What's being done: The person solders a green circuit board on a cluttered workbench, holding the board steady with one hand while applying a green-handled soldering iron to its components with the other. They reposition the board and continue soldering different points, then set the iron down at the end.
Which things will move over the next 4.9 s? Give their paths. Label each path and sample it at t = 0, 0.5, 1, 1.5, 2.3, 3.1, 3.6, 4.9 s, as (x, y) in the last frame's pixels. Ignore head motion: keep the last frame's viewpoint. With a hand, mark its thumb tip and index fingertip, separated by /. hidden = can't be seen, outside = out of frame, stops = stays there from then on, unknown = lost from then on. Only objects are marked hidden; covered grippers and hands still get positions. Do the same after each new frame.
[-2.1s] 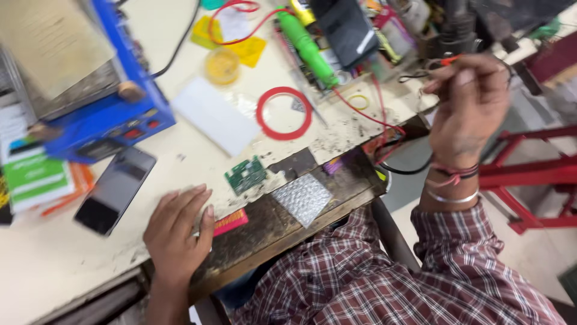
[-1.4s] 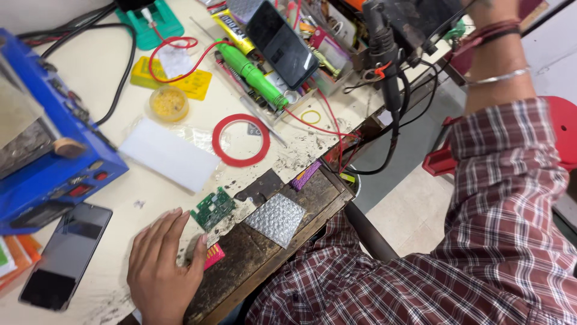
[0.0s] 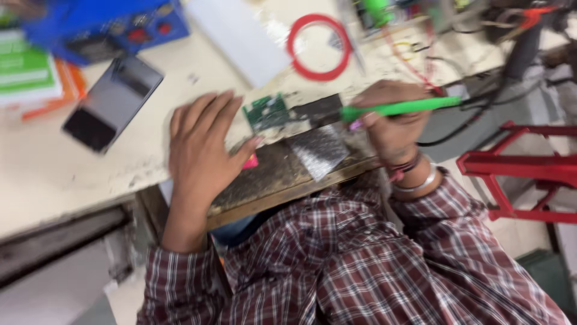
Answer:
green-handled soldering iron: (374, 111) (347, 78) (329, 78) (334, 91) (341, 83) stops
green circuit board: (267, 113) (262, 105) (258, 101) (261, 105) stops
left hand: (256, 141)/(237, 102) (249, 128)/(232, 95) (240, 118)/(222, 82) (242, 122)/(226, 96) (245, 121)/(230, 94) stops
right hand: (362, 115)/(360, 103) (340, 84)/(344, 72) (323, 75)/(329, 69) (330, 89)/(337, 80) (337, 75)/(347, 74) (335, 75)/(345, 75) (332, 71)/(342, 71) (331, 71)/(341, 75)

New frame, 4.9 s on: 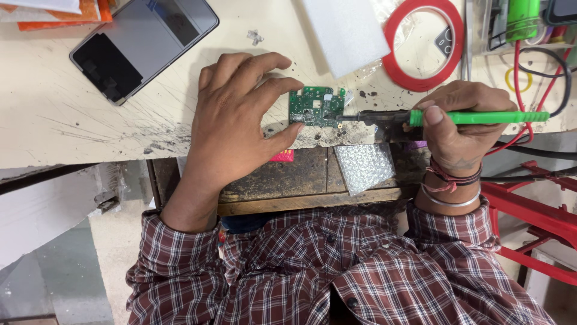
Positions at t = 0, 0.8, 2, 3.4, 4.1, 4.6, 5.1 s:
green-handled soldering iron: (435, 118) (428, 118) (423, 106) (422, 106) (426, 113) (434, 122) (435, 121)
right hand: (433, 104)/(438, 109) (423, 107)/(425, 116) (416, 98)/(417, 102) (412, 99)/(413, 103) (419, 104)/(419, 109) (432, 109)/(434, 118) (435, 110)/(436, 119)

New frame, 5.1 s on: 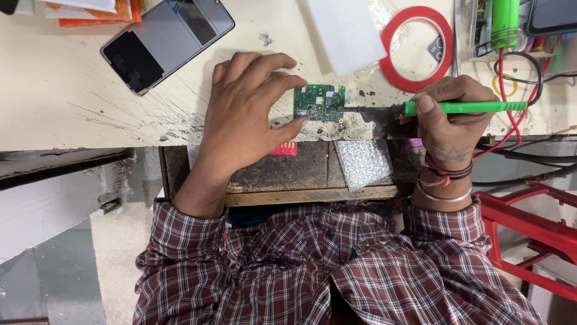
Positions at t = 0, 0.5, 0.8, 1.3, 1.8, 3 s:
right hand: (425, 96)/(427, 107) (425, 98)/(428, 108) (425, 100)/(427, 110) (423, 98)/(427, 108) (437, 104)/(438, 108) outside

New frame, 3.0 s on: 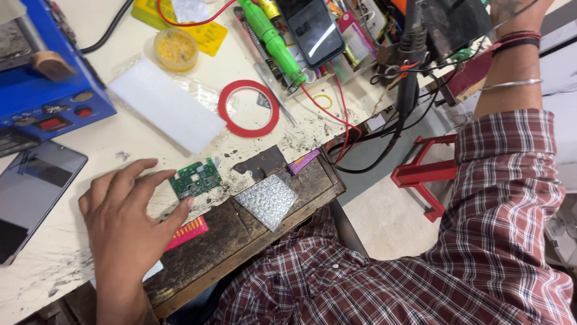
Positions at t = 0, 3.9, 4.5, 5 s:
green-handled soldering iron: hidden hidden outside (476, 43)
black smartphone in a dark case: (311, 27) hidden outside outside

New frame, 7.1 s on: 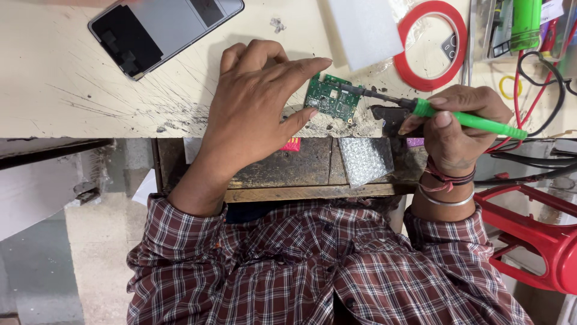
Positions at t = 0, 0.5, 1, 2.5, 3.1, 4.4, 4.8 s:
green-handled soldering iron: (431, 111) (434, 115) (415, 115) (415, 113) (414, 111) stops
right hand: (442, 116)/(439, 108) (444, 111)/(449, 106) (420, 108)/(426, 110) (415, 102)/(418, 109) stops

